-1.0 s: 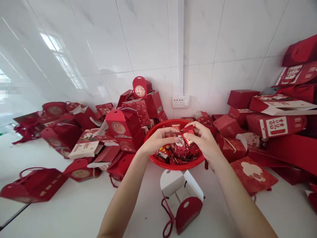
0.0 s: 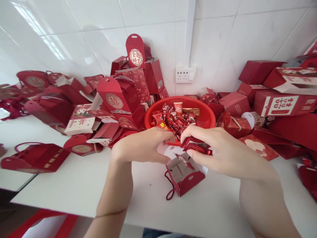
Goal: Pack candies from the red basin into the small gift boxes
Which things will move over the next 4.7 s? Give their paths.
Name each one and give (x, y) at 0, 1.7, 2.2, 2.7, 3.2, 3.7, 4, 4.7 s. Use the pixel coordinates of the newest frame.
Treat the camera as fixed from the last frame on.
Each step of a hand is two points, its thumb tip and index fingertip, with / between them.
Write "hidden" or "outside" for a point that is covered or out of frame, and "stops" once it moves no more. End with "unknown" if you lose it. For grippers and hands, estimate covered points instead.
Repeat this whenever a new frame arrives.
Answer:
red gift box with rope handles: (185, 173) (185, 173) (185, 173) (187, 178) (182, 176) (185, 175) (190, 179) (179, 178)
bunch of red wrapped candies: (196, 146) (180, 174) (180, 174) (186, 181) (183, 179) hidden hidden hidden
left hand: (172, 159)/(173, 149) (170, 161)/(176, 148) (166, 171)/(184, 153) unknown
right hand: (192, 149)/(185, 148) (197, 147)/(191, 144) unknown

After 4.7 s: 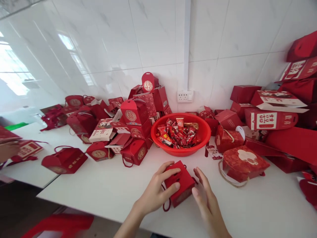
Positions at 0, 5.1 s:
red gift box with rope handles: (178, 183) (86, 162)
left hand: (179, 183)/(181, 171) (158, 184)/(179, 166)
right hand: (195, 185)/(196, 168) (189, 168)/(185, 163)

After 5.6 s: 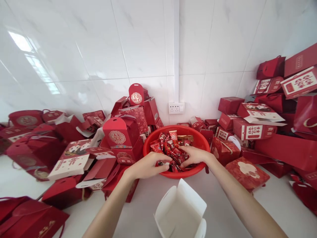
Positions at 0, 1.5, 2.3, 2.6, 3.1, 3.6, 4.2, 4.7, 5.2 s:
bunch of red and white candy packets: hidden (187, 138) (192, 134) stops
left hand: (170, 166)/(175, 163) (179, 136)/(171, 142) (176, 131)/(173, 138) (173, 131)/(172, 129) (169, 134)/(172, 131) (174, 158)/(172, 148) (174, 146)/(173, 145) (179, 138)/(177, 132) (174, 137)/(171, 124)
right hand: (181, 165)/(176, 146) (189, 137)/(186, 136) (190, 131)/(193, 131) (192, 131)/(192, 131) (192, 131)/(193, 131) (191, 131)/(192, 131) stops

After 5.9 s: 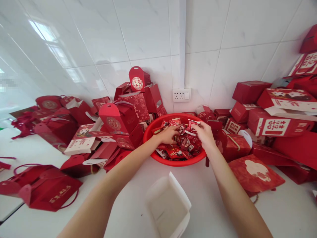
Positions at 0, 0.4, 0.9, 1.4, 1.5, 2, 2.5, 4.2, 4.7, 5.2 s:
bunch of red and white candy packets: (193, 128) (193, 128) (188, 130) (194, 128) (194, 128) (189, 132) (186, 129) (204, 124) (206, 123) (207, 123)
left hand: (175, 143)/(180, 137) (180, 134)/(176, 135) (183, 133)/(179, 135) (175, 139)/(180, 139) (175, 134)/(180, 132) (175, 122)/(176, 119) (179, 135)/(184, 128) (181, 157)/(183, 151) (178, 151)/(178, 149) (178, 144)/(176, 144)
right hand: (191, 124)/(192, 123) (191, 124)/(192, 123) (186, 126)/(187, 126) (194, 121)/(195, 122) (193, 121)/(195, 122) (187, 125)/(189, 126) (180, 124)/(184, 125) (198, 122)/(207, 119) stops

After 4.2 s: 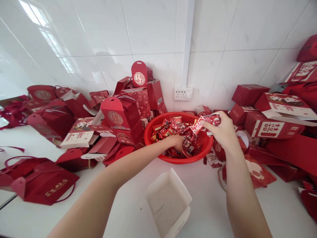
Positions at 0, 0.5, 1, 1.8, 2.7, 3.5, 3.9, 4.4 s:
small red flip-lid box with white interior: (168, 204) (168, 204) (168, 204) (168, 204) (168, 204) (169, 192) (166, 193) (164, 193)
bunch of red and white candy packets: (206, 123) (208, 122) (209, 122) (200, 127) (197, 133) (183, 160) (177, 169) (163, 197)
small orange-red wrapped candy: hidden hidden (175, 140) (174, 140) (171, 207) (171, 207) hidden hidden
left hand: (180, 155)/(181, 149) (177, 149)/(177, 146) (178, 142)/(175, 141) (180, 137)/(180, 137) (159, 183)/(160, 177) (166, 169)/(169, 172) (153, 175)/(162, 171) (151, 179)/(165, 172)
right hand: (200, 121)/(209, 119) (202, 121)/(211, 118) (202, 120)/(211, 118) (193, 126)/(201, 122) (189, 133)/(198, 125) (174, 167)/(179, 160) (171, 178)/(170, 167) (169, 188)/(159, 177)

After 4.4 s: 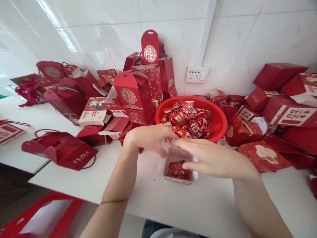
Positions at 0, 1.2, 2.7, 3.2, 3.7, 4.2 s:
small red flip-lid box with white interior: (179, 167) (186, 167) (187, 166) (175, 161) (90, 125) (78, 120)
left hand: (166, 155)/(179, 150) (183, 190)/(203, 154) (192, 172)/(188, 160) (177, 173)/(175, 156) (67, 122)/(62, 107) (65, 111)/(62, 104)
right hand: (184, 163)/(173, 153) (199, 196)/(196, 164) (199, 178)/(199, 156) (201, 180)/(201, 158) (208, 173)/(209, 156) (210, 172)/(210, 156)

